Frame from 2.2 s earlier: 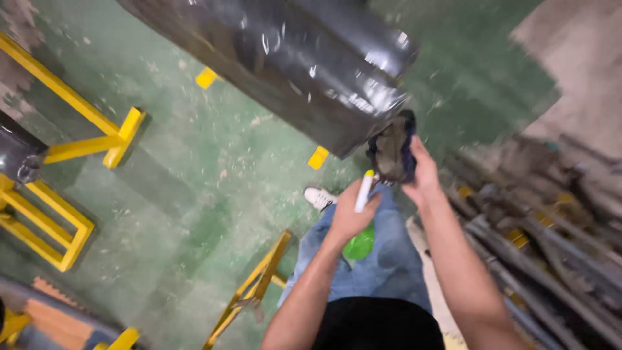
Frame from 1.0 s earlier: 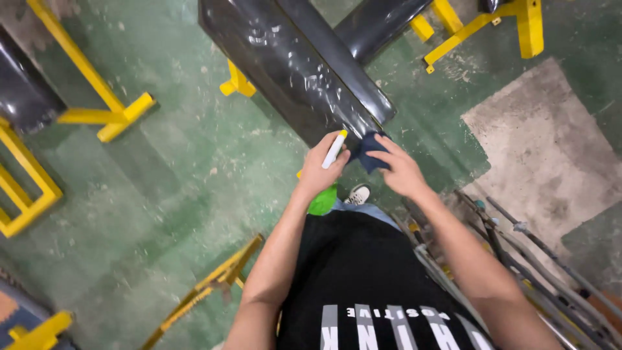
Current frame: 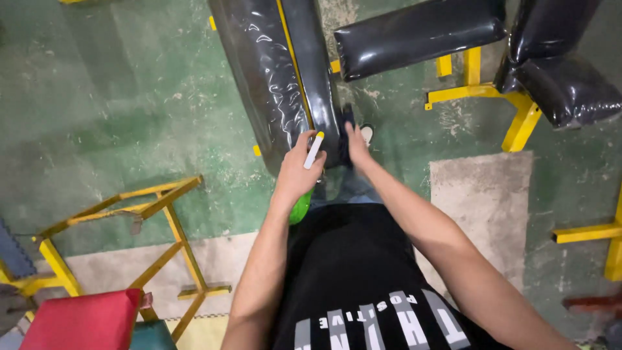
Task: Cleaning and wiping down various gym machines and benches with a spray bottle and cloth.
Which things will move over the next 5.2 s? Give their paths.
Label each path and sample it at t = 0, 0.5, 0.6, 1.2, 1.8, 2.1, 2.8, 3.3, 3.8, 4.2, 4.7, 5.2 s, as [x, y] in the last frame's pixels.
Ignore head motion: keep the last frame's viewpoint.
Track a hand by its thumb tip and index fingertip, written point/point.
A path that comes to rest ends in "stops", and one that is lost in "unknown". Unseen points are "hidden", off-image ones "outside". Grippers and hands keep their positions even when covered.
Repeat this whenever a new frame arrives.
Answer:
green spray bottle with white and yellow nozzle: [307, 177] [323, 189] [324, 192] [325, 212] [321, 216] [326, 195] [336, 143] [340, 139] [335, 143] [331, 133] [311, 82] [308, 45]
dark blue cloth: [347, 128] [341, 102] [343, 112] [348, 138] [335, 145] [341, 100] [322, 89] [327, 102] [339, 80] [326, 72] [341, 81] outside
left hand: [323, 154]/[315, 131] [336, 170]/[322, 142] [335, 174]/[322, 147] [333, 197]/[323, 173] [332, 200]/[323, 186] [334, 179]/[326, 166] [342, 122]/[318, 109] [339, 125]/[324, 113] [337, 128]/[328, 115] [337, 102]/[328, 96] [308, 58]/[301, 48] [300, 21]/[289, 13]
right hand: [347, 124]/[344, 121] [344, 98]/[341, 95] [347, 112]/[344, 109] [348, 134]/[331, 131] [340, 143]/[342, 124] [344, 100]/[335, 100] [321, 100]/[314, 76] [327, 121]/[322, 87] [342, 74]/[335, 78] [327, 61]/[331, 49] [341, 81]/[332, 80] outside

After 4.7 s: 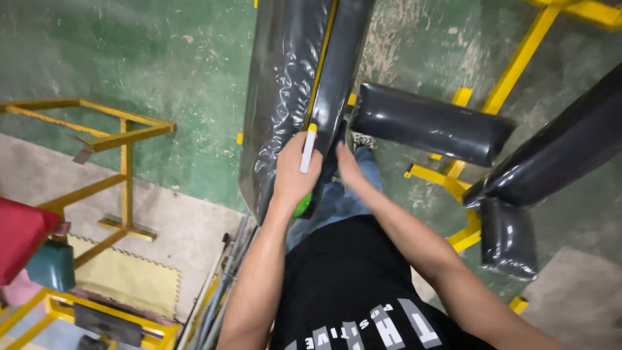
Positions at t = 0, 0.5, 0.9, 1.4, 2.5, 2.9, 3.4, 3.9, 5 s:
green spray bottle with white and yellow nozzle: [304, 170] [317, 143] [330, 126] [350, 72] [372, 75] [355, 108] [332, 153] [311, 198] [367, 165]
dark blue cloth: [340, 141] [345, 38] [349, 20] [362, 31] [368, 41] [356, 90] [345, 124] [347, 107] [407, 103]
left hand: [312, 150]/[311, 135] [321, 121]/[316, 105] [333, 105]/[324, 88] [361, 45]/[354, 39] [378, 58]/[367, 60] [362, 88]/[352, 82] [343, 130]/[337, 125] [322, 178]/[321, 171] [370, 150]/[366, 145]
right hand: [340, 143]/[334, 135] [327, 50]/[337, 12] [346, 32]/outside [352, 42]/[370, 15] [372, 39]/[357, 42] [355, 93]/[352, 87] [345, 122]/[332, 124] [349, 103]/[330, 101] [410, 112]/[411, 96]

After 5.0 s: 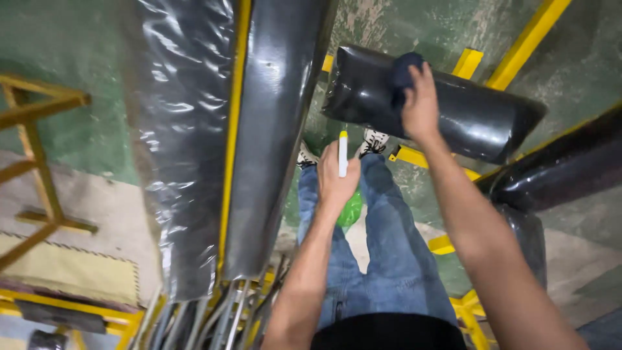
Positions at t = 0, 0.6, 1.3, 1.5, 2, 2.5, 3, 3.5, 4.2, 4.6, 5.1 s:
green spray bottle with white and yellow nozzle: [345, 179] [344, 180] [334, 179] [338, 178] [360, 172] [387, 156] [416, 149] [428, 155] [377, 170] [392, 173] [449, 167]
dark blue cloth: [405, 78] [370, 59] [359, 100] [370, 87] [421, 98] [402, 97] [421, 77] [478, 76] [395, 101] [490, 133] [510, 133]
left hand: [350, 157]/[345, 148] [348, 164]/[339, 145] [342, 163]/[334, 145] [342, 161]/[335, 143] [369, 155]/[363, 134] [395, 139]/[393, 120] [428, 134]/[424, 119] [439, 140]/[439, 121] [389, 157]/[389, 143] [406, 163]/[408, 143] [463, 159]/[466, 137]
right hand: [409, 91]/[413, 67] [319, 71]/[323, 41] [342, 132]/[329, 122] [369, 111]/[352, 87] [418, 123]/[411, 95] [399, 116]/[390, 93] [421, 100]/[422, 82] [464, 86]/[486, 80] [373, 125]/[376, 98] [468, 139]/[488, 121] [493, 133]/[522, 125]

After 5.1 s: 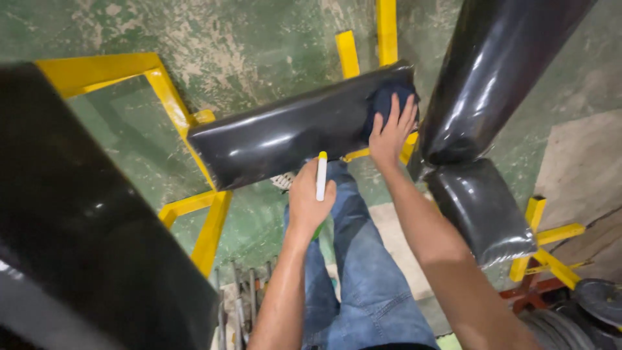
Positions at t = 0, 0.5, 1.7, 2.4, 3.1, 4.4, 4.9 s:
green spray bottle with white and yellow nozzle: [320, 195] [341, 161] [364, 178] [428, 273] [433, 289] [474, 272] [448, 277]
dark blue cloth: [391, 107] [312, 94] [378, 135] [558, 246] [463, 198] [510, 195] [496, 221]
left hand: [328, 181]/[320, 159] [350, 144]/[341, 122] [377, 164]/[376, 148] [453, 268]/[450, 259] [448, 287]/[457, 266] [500, 275]/[492, 238] [470, 272]/[467, 241]
right hand: [377, 115]/[395, 95] [311, 106]/[308, 83] [356, 151]/[374, 130] [544, 261]/[569, 248] [439, 215]/[439, 192] [512, 205]/[515, 189] [491, 237]/[495, 215]

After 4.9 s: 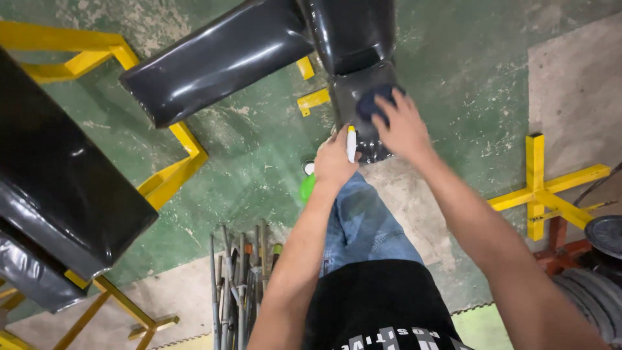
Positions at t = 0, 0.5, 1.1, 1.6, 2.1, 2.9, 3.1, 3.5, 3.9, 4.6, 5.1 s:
green spray bottle with white and yellow nozzle: [335, 163] [339, 187] [353, 197] [371, 179] [373, 182] [413, 218] [418, 217] [414, 219] [418, 220] [435, 185] [449, 95]
dark blue cloth: [378, 103] [360, 128] [329, 117] [375, 89] [357, 82] [406, 177] [374, 155] [372, 164] [361, 141] [395, 132] [378, 14]
left hand: [358, 157]/[346, 124] [342, 176]/[333, 157] [364, 183]/[354, 163] [381, 156]/[361, 143] [375, 162]/[353, 150] [410, 207]/[388, 202] [414, 206]/[392, 200] [408, 209]/[389, 206] [414, 209]/[393, 206] [432, 173]/[409, 169] [440, 85]/[421, 85]
right hand: [374, 120]/[378, 98] [347, 151]/[342, 133] [331, 126]/[331, 114] [383, 106]/[376, 90] [363, 86]/[357, 72] [426, 178]/[405, 171] [396, 156]/[373, 165] [386, 169]/[370, 169] [375, 150]/[356, 149] [406, 123]/[394, 133] [399, 20]/[382, 34]

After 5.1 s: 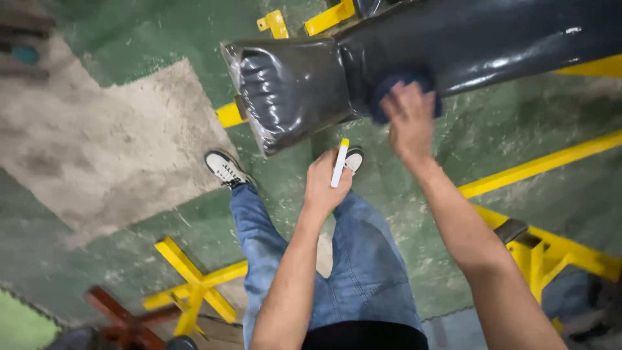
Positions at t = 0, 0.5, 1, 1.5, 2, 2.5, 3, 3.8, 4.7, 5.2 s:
green spray bottle with white and yellow nozzle: [335, 179] [343, 186] [315, 182] [319, 173] [331, 150] [361, 131] [388, 117] [466, 98] [451, 146] [487, 171]
dark blue cloth: [404, 93] [380, 101] [358, 117] [367, 109] [362, 30] outside [410, 22] outside [463, 69] [521, 1]
left hand: [346, 167]/[343, 148] [348, 172]/[346, 156] [325, 168]/[323, 148] [325, 161]/[324, 141] [340, 137]/[339, 124] [372, 108]/[373, 103] [389, 98]/[375, 78] [466, 77]/[451, 49] [454, 133]/[443, 98] [510, 156]/[506, 108]
right hand: [393, 117]/[386, 100] [370, 127]/[355, 110] [336, 145]/[323, 133] [377, 136]/[349, 125] [344, 54]/[344, 28] outside [405, 59]/[395, 24] outside [468, 103]/[435, 88] [501, 38]/outside

